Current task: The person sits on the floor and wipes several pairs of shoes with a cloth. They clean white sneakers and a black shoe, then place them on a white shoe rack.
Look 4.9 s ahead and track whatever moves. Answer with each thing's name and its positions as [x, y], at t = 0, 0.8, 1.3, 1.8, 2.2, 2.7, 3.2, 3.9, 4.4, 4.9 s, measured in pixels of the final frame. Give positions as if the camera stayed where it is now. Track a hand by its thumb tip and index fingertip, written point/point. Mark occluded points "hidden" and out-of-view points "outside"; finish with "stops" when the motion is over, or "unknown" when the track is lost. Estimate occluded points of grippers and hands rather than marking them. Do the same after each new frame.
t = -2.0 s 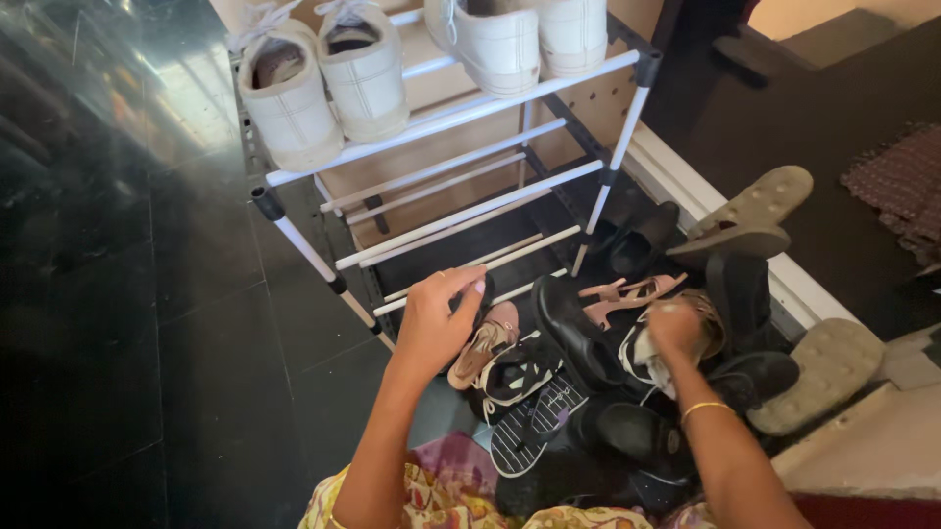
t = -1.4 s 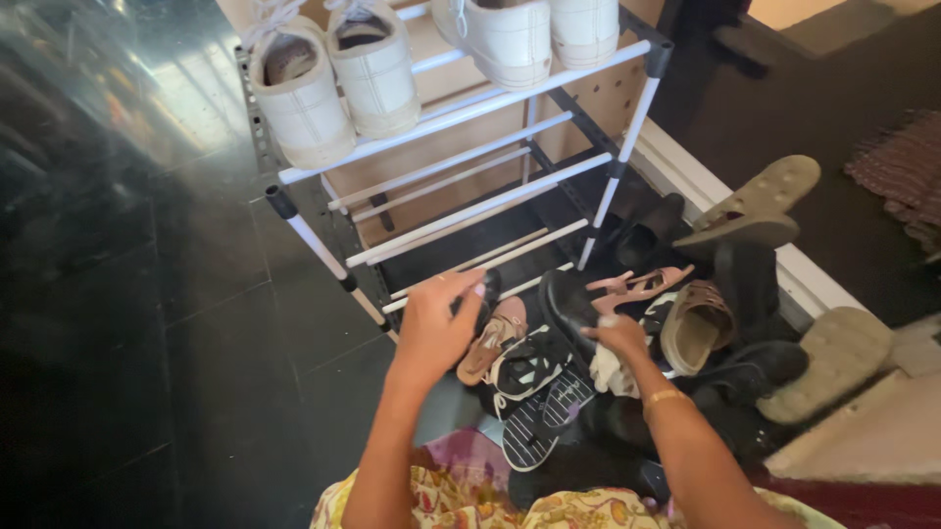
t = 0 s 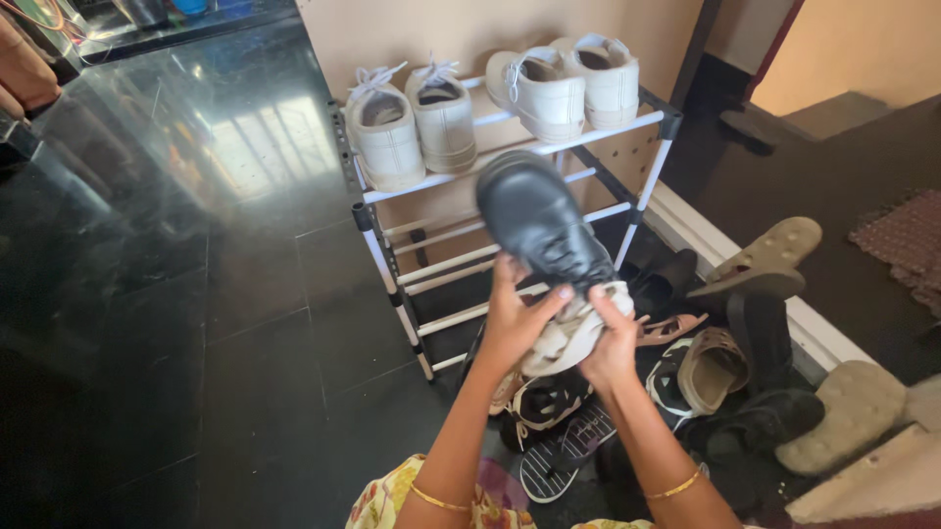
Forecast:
black lace-up shoe: [544, 235] [521, 295] [544, 289] [516, 277] [658, 359] [723, 282] [644, 282] [659, 313] [678, 315] [636, 322]
off-white wiping cloth: [573, 329] [732, 214] [607, 232] [637, 266] [686, 301] [702, 302] [657, 310] [662, 246] [671, 245] [710, 238]
left hand: [570, 291]/[524, 239] [549, 284]/[524, 243] [539, 278]/[517, 246] [516, 267]/[496, 230] [586, 311]/[578, 266] [598, 301]/[599, 304] [560, 284]/[567, 277] [580, 297]/[570, 317] [589, 311]/[580, 332] [588, 318]/[601, 316]
right hand: [597, 294]/[588, 282] [686, 189]/[727, 165] [586, 238]/[596, 203] [638, 253]/[650, 237] [633, 276]/[651, 237] [731, 245]/[758, 229] [671, 243]/[682, 230] [616, 279]/[615, 256] [643, 267]/[634, 267] [724, 235]/[730, 225]

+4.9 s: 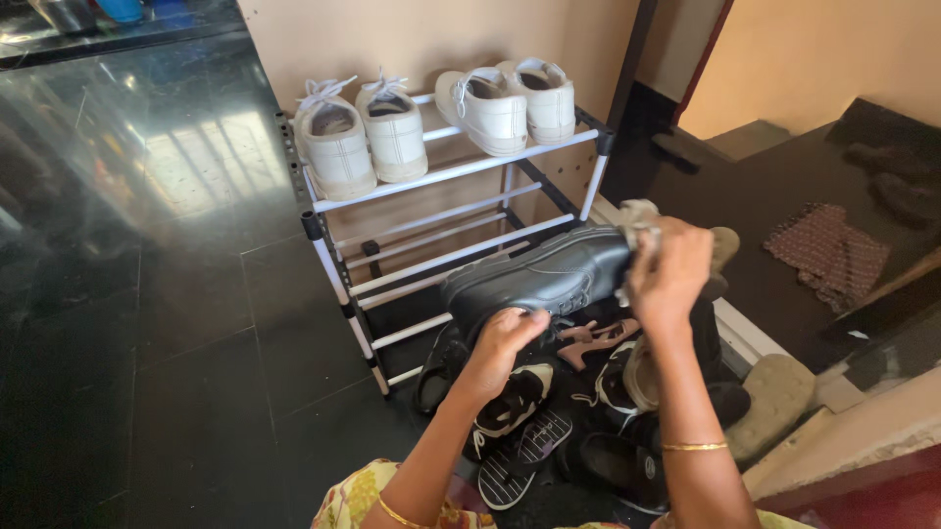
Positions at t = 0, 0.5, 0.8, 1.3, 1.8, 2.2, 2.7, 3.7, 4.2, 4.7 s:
black lace-up shoe: [541, 279] [585, 314] [511, 286] [563, 248] [534, 275] [524, 236] [567, 255] [490, 294] [502, 269] [522, 249]
off-white wiping cloth: [640, 235] [568, 298] [569, 247] [515, 289] [569, 256] [540, 318] [703, 232] [502, 265] [557, 252] [540, 272]
left hand: [539, 316]/[551, 315] [578, 374]/[580, 343] [553, 341]/[529, 291] [500, 296]/[513, 274] [503, 290]/[513, 286] [445, 275]/[491, 259] [522, 311]/[534, 273] [523, 306]/[522, 291] [478, 282]/[481, 289] [453, 277]/[465, 285]
right hand: [650, 232]/[655, 223] [507, 326]/[487, 297] [578, 271]/[573, 249] [531, 321]/[510, 292] [585, 284]/[589, 250] [504, 344]/[513, 312] [650, 265]/[697, 244] [526, 301]/[507, 268] [563, 297]/[560, 262] [559, 304]/[550, 279]

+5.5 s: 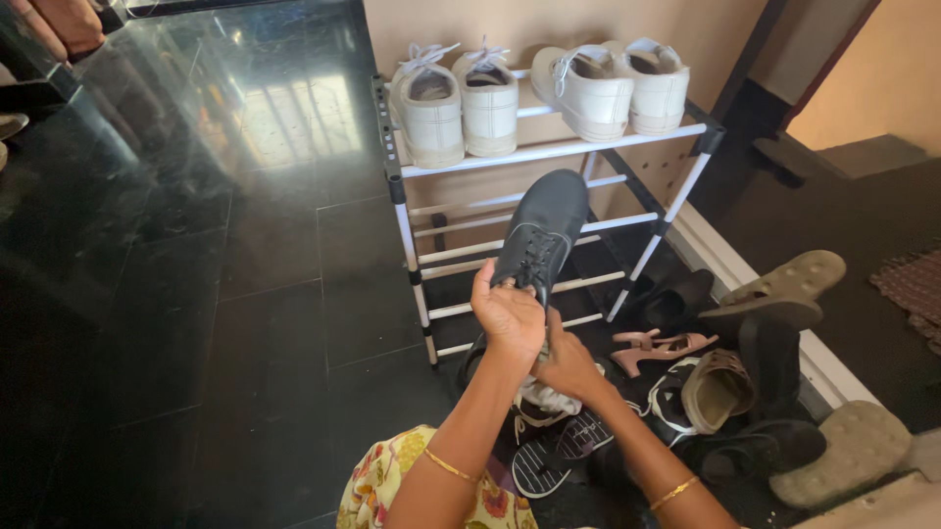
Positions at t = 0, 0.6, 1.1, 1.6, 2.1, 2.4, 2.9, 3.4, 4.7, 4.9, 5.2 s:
black lace-up shoe: [540, 242] [537, 230] [511, 252] [480, 221] [479, 222] [483, 233] [470, 227] [440, 211] stops
off-white wiping cloth: [547, 394] [522, 390] [519, 401] [514, 339] [510, 363] [505, 355] [523, 345] [533, 346] [678, 388] [697, 414] [674, 418]
left hand: [485, 259]/[503, 256] [478, 254]/[500, 258] [476, 261]/[497, 252] [448, 225]/[466, 217] [504, 213]/[497, 223] [508, 284]/[488, 250] [493, 270]/[475, 245] [456, 244]/[439, 217] [596, 299]/[582, 274] [603, 303]/[590, 279] [585, 296]/[576, 274]
right hand: [523, 360]/[546, 305] [514, 346]/[521, 305] [516, 336]/[511, 321] [513, 313]/[514, 291] [507, 310]/[493, 304] [512, 304]/[497, 297] [528, 306]/[515, 303] [537, 306]/[524, 304] [702, 347]/[702, 348] [728, 380]/[729, 380] [686, 375]/[696, 370]

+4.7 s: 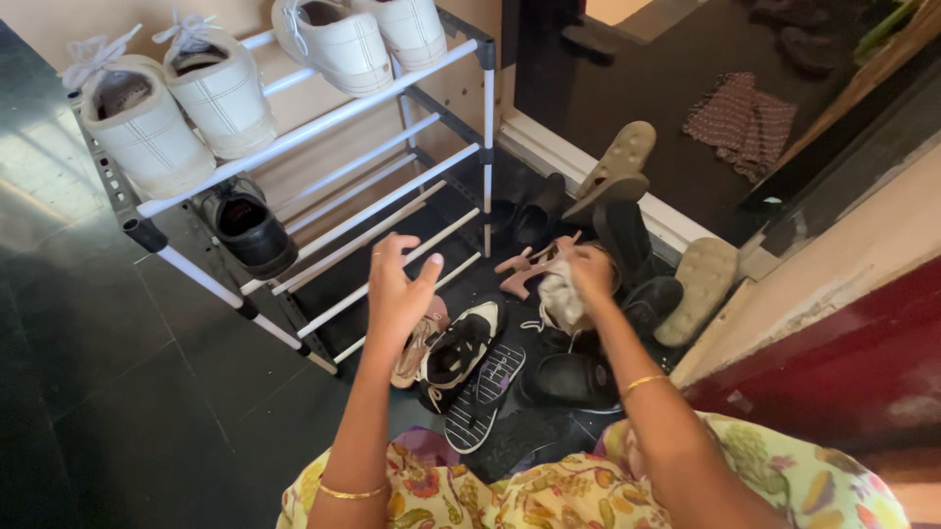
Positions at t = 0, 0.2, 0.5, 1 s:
off-white wiping cloth: [563, 295] [588, 309] [570, 322] hidden
left hand: [437, 258]/[414, 238] [446, 260]/[425, 241] [425, 261]/[406, 242] [312, 305]/[291, 290]
right hand: [570, 250]/[571, 250] [602, 269]/[603, 267] [567, 280]/[574, 272] [454, 378]/[440, 346]

